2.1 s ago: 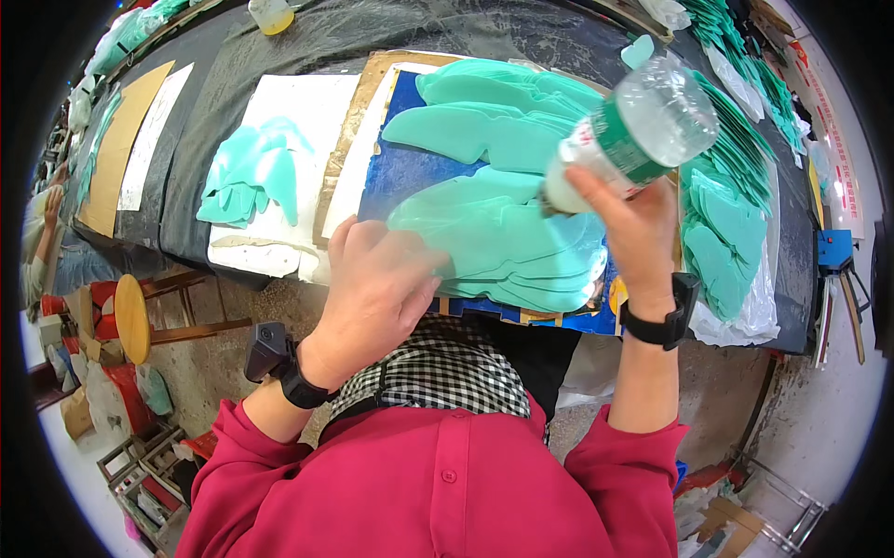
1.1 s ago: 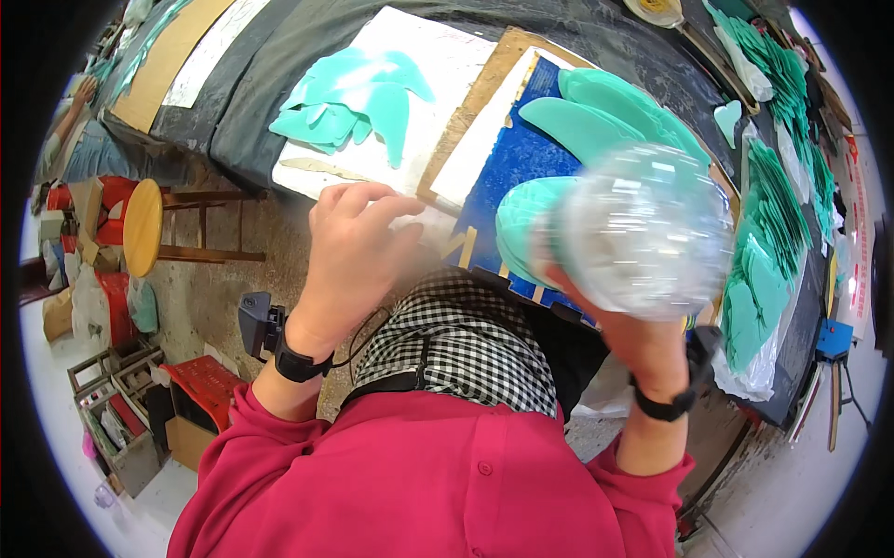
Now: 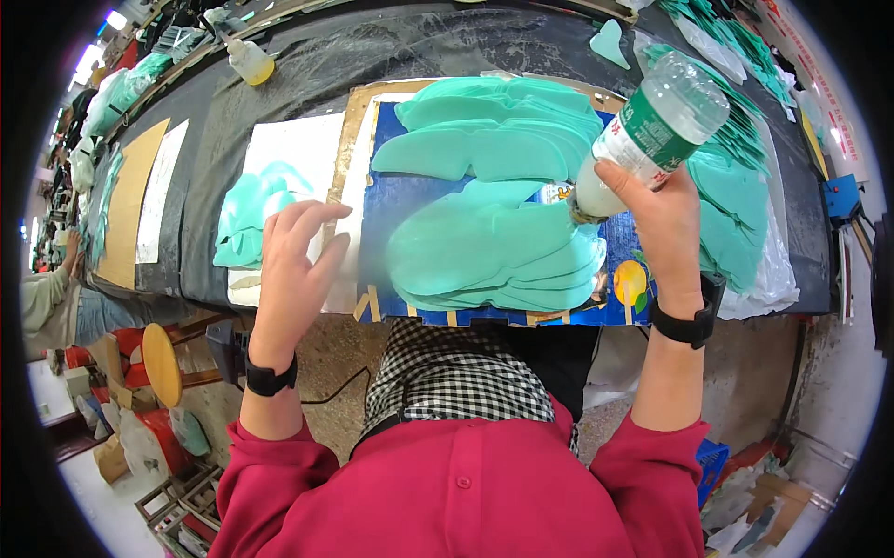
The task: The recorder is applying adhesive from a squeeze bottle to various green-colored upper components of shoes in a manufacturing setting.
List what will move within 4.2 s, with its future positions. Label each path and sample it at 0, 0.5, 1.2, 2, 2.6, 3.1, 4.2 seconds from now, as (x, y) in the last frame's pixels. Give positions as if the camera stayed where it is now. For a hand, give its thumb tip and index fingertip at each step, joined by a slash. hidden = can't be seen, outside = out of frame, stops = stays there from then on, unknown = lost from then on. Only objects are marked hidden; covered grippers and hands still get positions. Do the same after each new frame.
clear plastic glue bottle with green label: (650, 137) (334, 250) (715, 247) (701, 236) (494, 142) (593, 181) (568, 136)
green shoe upper piece: (472, 155) (472, 155) (480, 146) (504, 243) (446, 256) (488, 250) (484, 245)
left hand: (336, 242)/(339, 215) (360, 153)/(362, 132) (428, 142)/(431, 104) (442, 257)/(448, 230) (417, 304)/(429, 277) (405, 299)/(407, 277) (397, 310)/(416, 289)
right hand: (598, 166)/(609, 143) (397, 276)/(411, 221) (732, 262)/(715, 221) (668, 247)/(684, 207) (473, 213)/(491, 170) (527, 231)/(547, 196) (508, 198)/(527, 160)

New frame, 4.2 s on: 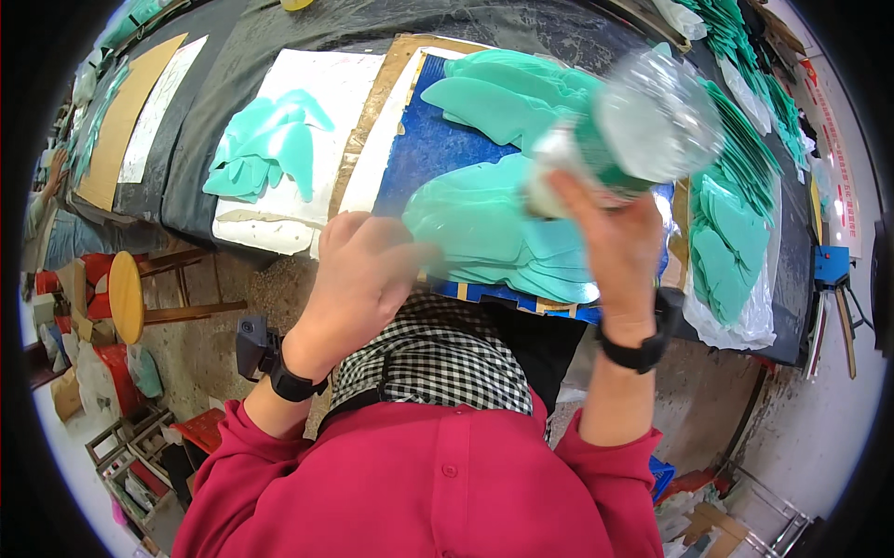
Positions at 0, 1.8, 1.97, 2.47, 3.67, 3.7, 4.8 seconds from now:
clear plastic glue bottle with green label: (624, 139) (613, 219) (586, 195) (715, 284) (668, 185) (645, 168) (682, 153)
green shoe upper piece: (506, 223) (479, 222) (482, 239) (561, 249) (508, 216) (496, 213) (518, 224)
left hand: (403, 273)/(430, 254) (427, 246)/(423, 207) (422, 253)/(423, 214) (445, 224)/(450, 196) (418, 279)/(449, 262) (418, 279)/(447, 261) (395, 259)/(429, 248)
right hand: (553, 181)/(576, 151) (533, 252)/(552, 216) (549, 244)/(584, 196) (717, 284)/(716, 257) (612, 223)/(660, 176) (563, 220)/(618, 160) (641, 172)/(671, 149)

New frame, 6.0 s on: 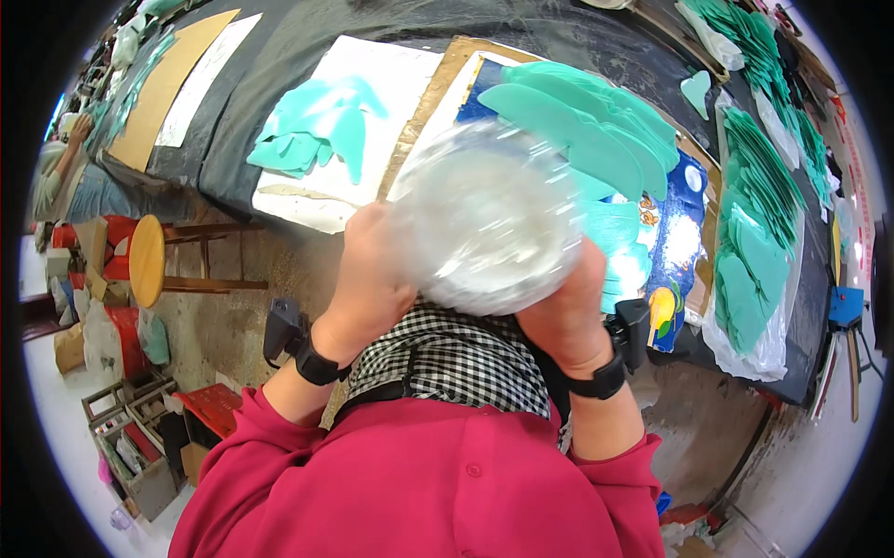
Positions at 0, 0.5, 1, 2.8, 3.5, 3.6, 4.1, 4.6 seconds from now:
clear plastic glue bottle with green label: (489, 219) (719, 185) (492, 234) (580, 195) (760, 264) (763, 281) (728, 216) (651, 164)
green shoe upper piece: hidden (553, 228) hidden (581, 231) (581, 231) (581, 231) hidden hidden
green shoe upper piece: (570, 131) (570, 131) (570, 131) (570, 131) (598, 144) (616, 160) (579, 231) (556, 227)
left hand: (419, 261)/(428, 261) (442, 254)/(468, 248) (410, 250)/(422, 242) (539, 136)/(543, 83) (565, 127)/(564, 79) (574, 151)/(566, 96) (561, 245)/(543, 203) (499, 271)/(516, 246)
right hand: (476, 252)/(504, 182) (680, 192)/(712, 172) (506, 250)/(545, 197) (579, 255)/(642, 183) (760, 266)/(765, 250) (771, 284)/(774, 266) (681, 231)/(718, 205) (612, 209)/(654, 174)

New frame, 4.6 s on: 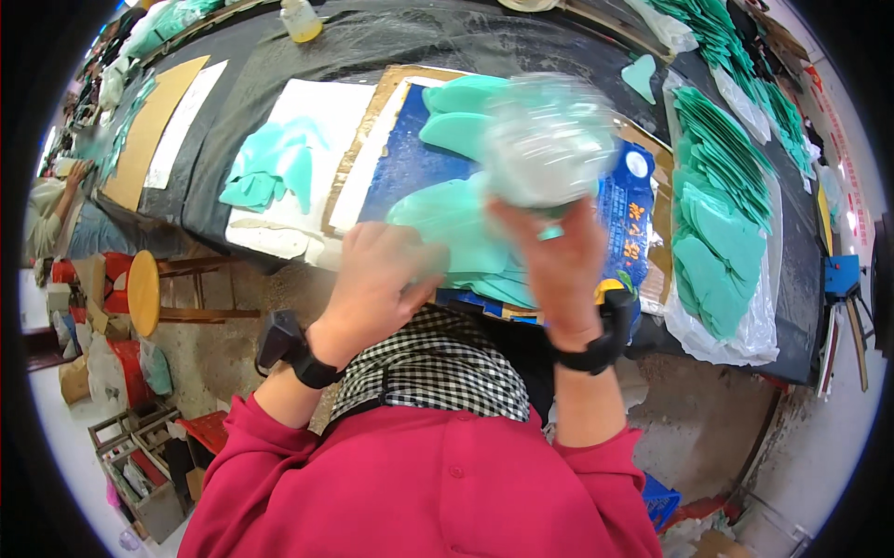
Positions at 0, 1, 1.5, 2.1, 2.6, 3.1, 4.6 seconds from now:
clear plastic glue bottle with green label: (545, 151) (529, 163) (671, 215) (453, 163) (548, 141) (509, 209) (579, 125)
green shoe upper piece: (468, 230) (431, 223) (471, 229) (369, 239) (450, 229) (433, 242) (479, 224)
left hand: (425, 279)/(437, 253) (374, 280)/(383, 252) (367, 276)/(392, 268) (313, 278)/(323, 263) (387, 270)/(413, 257) (421, 252)/(422, 228) (405, 282)/(416, 271)
right hand: (512, 203)/(550, 160) (465, 216)/(493, 176) (626, 220)/(663, 198) (407, 229)/(414, 176) (491, 189)/(532, 146) (491, 254)/(530, 194) (537, 158)/(566, 128)

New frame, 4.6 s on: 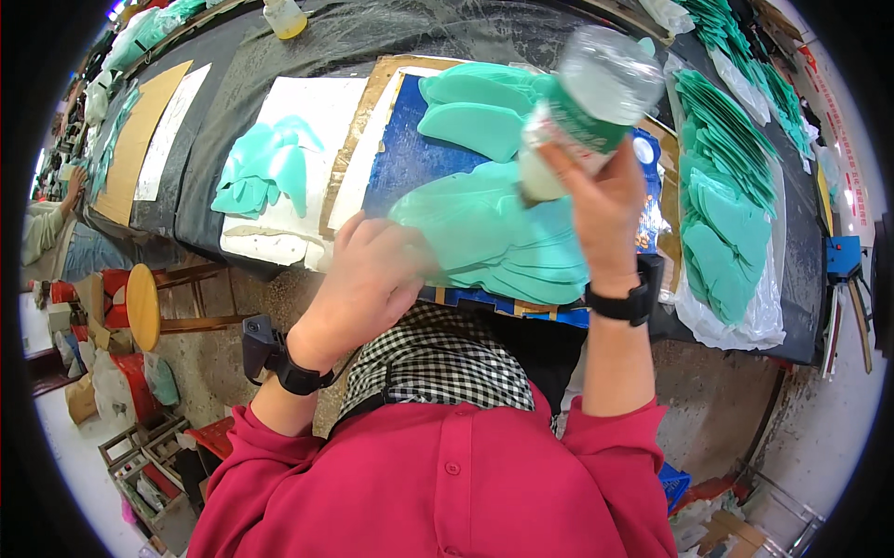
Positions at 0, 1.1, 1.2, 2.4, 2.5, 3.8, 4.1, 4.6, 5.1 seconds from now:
clear plastic glue bottle with green label: (587, 114) (554, 159) (526, 163) (440, 112) (492, 107) (726, 250) (645, 190) (554, 123) (663, 182)
green shoe upper piece: (489, 220) (449, 231) (449, 231) (449, 231) (449, 231) hidden hidden hidden hidden
green shoe upper piece: (486, 131) (486, 131) (486, 131) (486, 131) (486, 131) (525, 195) (501, 218) (469, 221) (490, 227)
left hand: (412, 283)/(423, 271) (323, 245)/(321, 207) (326, 246)/(324, 207) (320, 196)/(323, 159) (330, 189)/(334, 152) (459, 220)/(456, 182) (455, 249)/(451, 237) (444, 275)/(454, 244) (393, 276)/(384, 255)
right hand: (545, 149)/(573, 117) (480, 234)/(506, 177) (458, 243)/(478, 181) (419, 208)/(453, 132) (456, 187)/(488, 124) (725, 257)/(735, 224) (558, 209)/(605, 175) (519, 173)/(557, 140) (616, 193)/(645, 172)

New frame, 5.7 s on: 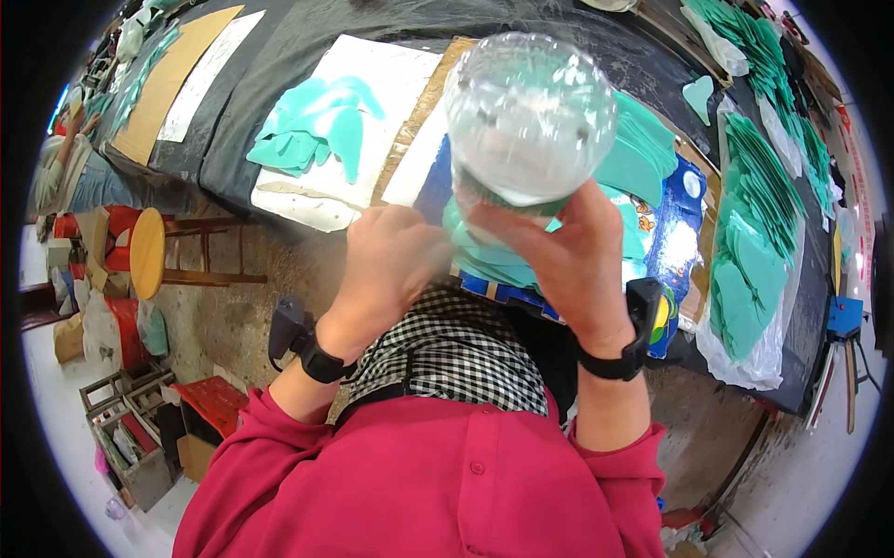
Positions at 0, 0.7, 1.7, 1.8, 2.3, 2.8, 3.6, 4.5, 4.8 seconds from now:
clear plastic glue bottle with green label: (525, 133) (724, 227) (482, 124) (600, 129) (524, 218) (724, 316) (724, 245) (477, 258) (682, 255)
green shoe upper piece: (468, 230) (548, 228) (548, 228) (548, 228) (548, 228) (574, 232) (571, 250) (594, 234) (594, 234)
left hand: (440, 252)/(437, 239) (384, 232)/(386, 208) (413, 228)/(414, 209) (445, 235)/(442, 215) (452, 222)/(452, 206) (497, 225)/(486, 197) (459, 272)/(506, 260) (403, 226)/(400, 185) (367, 215)/(374, 171)
right hand: (492, 206)/(527, 143) (675, 230)/(704, 209) (487, 191)/(531, 127) (551, 189)/(589, 148) (546, 262)/(609, 191) (729, 315)/(739, 299) (681, 248)/(703, 235) (492, 269)/(517, 199) (593, 275)/(608, 246)

